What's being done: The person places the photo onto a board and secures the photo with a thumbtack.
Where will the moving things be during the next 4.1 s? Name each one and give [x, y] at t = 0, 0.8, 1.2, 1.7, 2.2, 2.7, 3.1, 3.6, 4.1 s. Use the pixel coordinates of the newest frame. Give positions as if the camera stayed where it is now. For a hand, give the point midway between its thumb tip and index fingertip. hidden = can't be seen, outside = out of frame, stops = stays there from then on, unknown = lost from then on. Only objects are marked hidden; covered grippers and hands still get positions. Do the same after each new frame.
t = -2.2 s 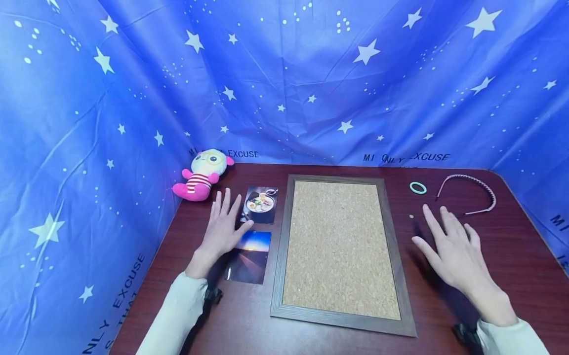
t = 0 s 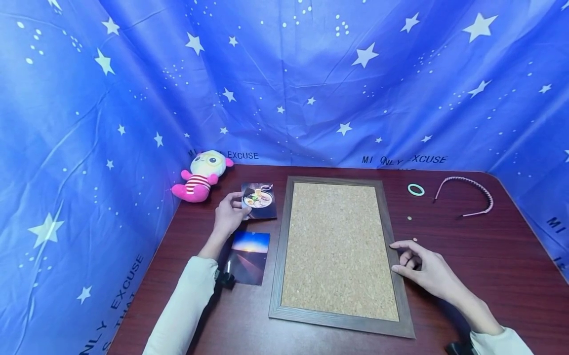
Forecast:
ramen bowl photo: [259, 201] [294, 199] [313, 205] [326, 212] [333, 213] stops
left hand: [250, 202] [285, 199] [304, 204] [318, 211] [324, 210] [322, 210] [323, 212] [325, 221] [329, 221]

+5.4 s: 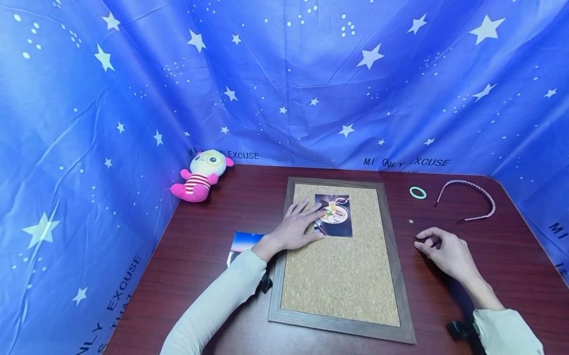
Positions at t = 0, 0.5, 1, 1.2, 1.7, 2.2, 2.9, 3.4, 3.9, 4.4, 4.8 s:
small gold thumbtack: [416, 241] [415, 241] [408, 233] [402, 229] [385, 216] [372, 204] [346, 198] [334, 196] stops
right hand: [423, 244] [423, 246] [417, 234] [409, 229] [393, 217] [379, 205] [351, 197] [341, 195] stops

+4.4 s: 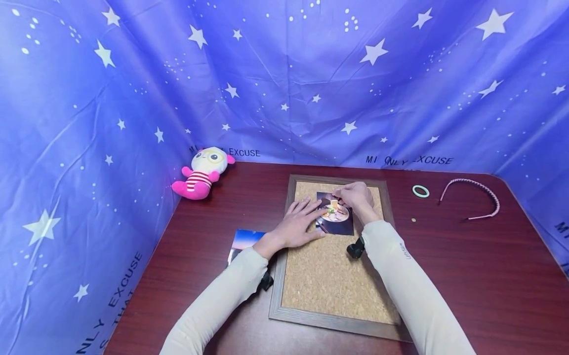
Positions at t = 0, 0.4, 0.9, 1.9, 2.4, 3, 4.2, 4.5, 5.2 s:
sunset photo: [245, 245] [245, 245] [245, 245] [245, 245] [245, 245] [245, 245] [245, 245] [245, 245] [255, 256]
left hand: [332, 221] [331, 221] [332, 222] [331, 222] [328, 220] [311, 223] [262, 246] [251, 248] [245, 251]
right hand: [340, 193] [340, 194] [341, 194] [341, 196] [351, 195] [371, 224] [402, 272] stops

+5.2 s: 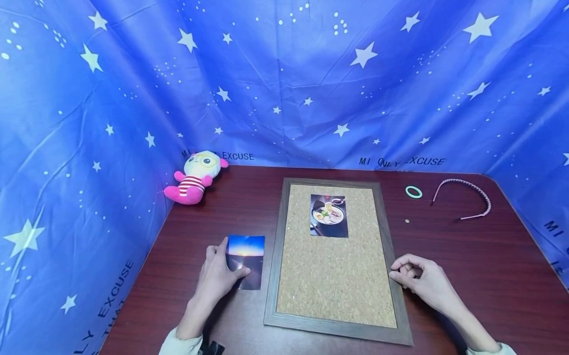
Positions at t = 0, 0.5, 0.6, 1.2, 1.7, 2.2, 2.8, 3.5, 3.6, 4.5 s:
sunset photo: [244, 262] [243, 260] [242, 258] [252, 247] [293, 264] [314, 271] [329, 271] stops
left hand: [239, 255] [228, 248] [227, 248] [237, 241] [277, 254] [301, 259] [316, 257] [317, 256] [315, 257] [316, 288]

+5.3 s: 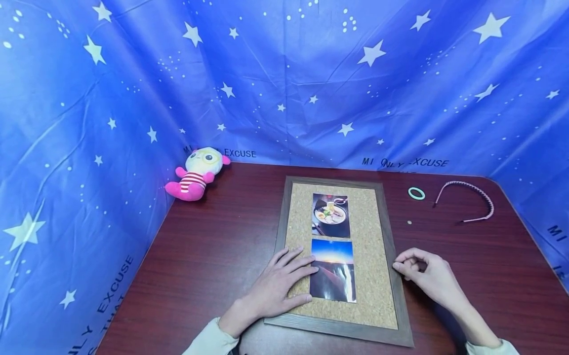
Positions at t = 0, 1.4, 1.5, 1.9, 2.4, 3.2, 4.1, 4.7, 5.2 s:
small gold thumbtack: [409, 222] [408, 223] [408, 222] [410, 223] [409, 228] [370, 234] [338, 239] [331, 242] [332, 242]
right hand: [402, 265] [416, 223] [416, 223] [419, 225] [417, 228] [376, 236] [342, 241] [337, 243] [338, 242]

